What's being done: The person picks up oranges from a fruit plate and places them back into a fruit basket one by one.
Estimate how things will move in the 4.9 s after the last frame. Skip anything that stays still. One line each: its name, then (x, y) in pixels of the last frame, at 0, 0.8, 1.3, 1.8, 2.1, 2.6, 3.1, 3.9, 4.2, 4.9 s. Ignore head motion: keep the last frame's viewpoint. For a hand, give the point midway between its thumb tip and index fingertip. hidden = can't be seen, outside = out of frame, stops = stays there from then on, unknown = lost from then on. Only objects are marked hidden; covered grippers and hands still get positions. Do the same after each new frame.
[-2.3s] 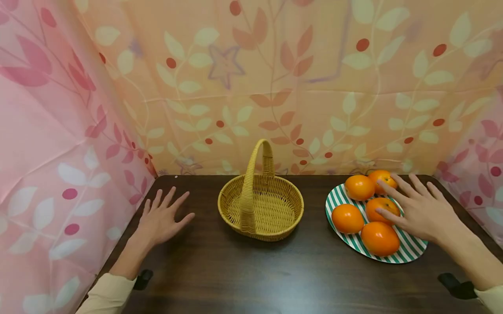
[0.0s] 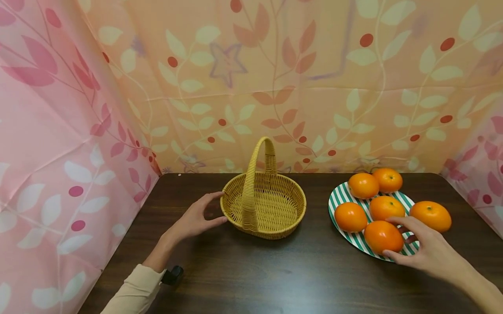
orange: (384, 238) (391, 229) (379, 209) (348, 196) (332, 194) (305, 197) (289, 202) (277, 211) (273, 215) (256, 200)
right hand: (387, 241) (395, 232) (384, 212) (353, 197) (336, 194) (308, 196) (289, 200) (277, 211) (279, 210) (306, 205)

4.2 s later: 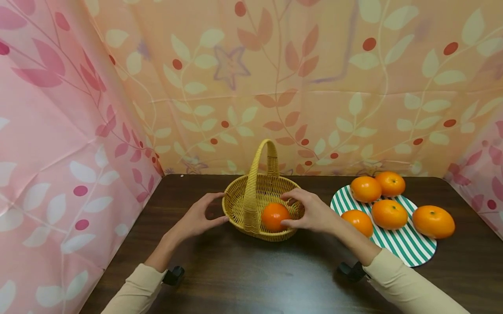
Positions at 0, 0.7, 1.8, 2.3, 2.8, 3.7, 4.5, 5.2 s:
orange: (275, 217) (256, 199) stops
orange: (356, 225) (356, 225) (356, 225) (356, 225) (356, 225) (356, 224) (357, 221) (333, 201)
right hand: (281, 212) (308, 208) (363, 207) (369, 218) (363, 221) (356, 225) (357, 222) (335, 202)

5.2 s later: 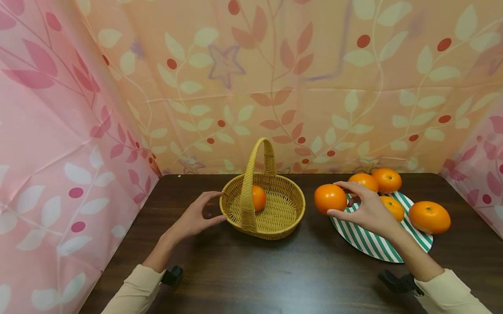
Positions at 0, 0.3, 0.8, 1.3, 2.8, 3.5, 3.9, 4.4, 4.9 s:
orange: (330, 199) (318, 194) (294, 198) (283, 205) (268, 218) stops
right hand: (332, 199) (319, 195) (295, 198) (282, 206) (313, 205) (343, 208) (371, 208) (392, 207) (394, 209)

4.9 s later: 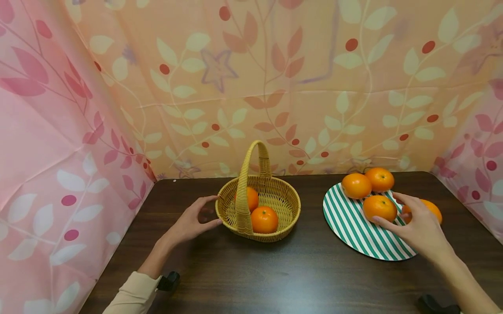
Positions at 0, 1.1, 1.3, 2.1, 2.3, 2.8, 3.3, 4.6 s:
orange: (380, 210) (379, 209) (378, 210) (373, 204) (367, 203) (350, 198) (323, 192) (285, 196)
right hand: (387, 208) (380, 210) (381, 212) (377, 205) (371, 204) (353, 199) (325, 193) (287, 197)

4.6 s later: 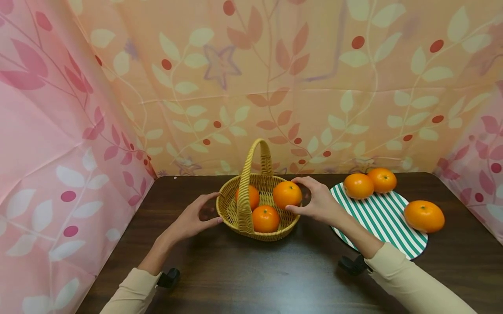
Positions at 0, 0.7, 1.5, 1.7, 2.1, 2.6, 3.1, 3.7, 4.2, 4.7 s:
right hand: (289, 196) (286, 199) (303, 200) (311, 200) (332, 203) (370, 207) (409, 209) (437, 204) (434, 208) (427, 214)

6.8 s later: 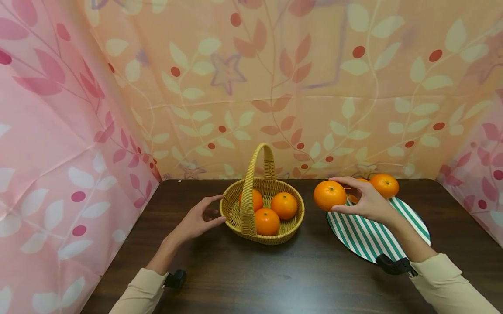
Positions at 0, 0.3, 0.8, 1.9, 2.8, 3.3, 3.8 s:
orange: (329, 195) (317, 192) (296, 203) (285, 213) stops
right hand: (332, 195) (319, 192) (298, 203) (315, 209) (354, 210) (373, 203) (372, 195)

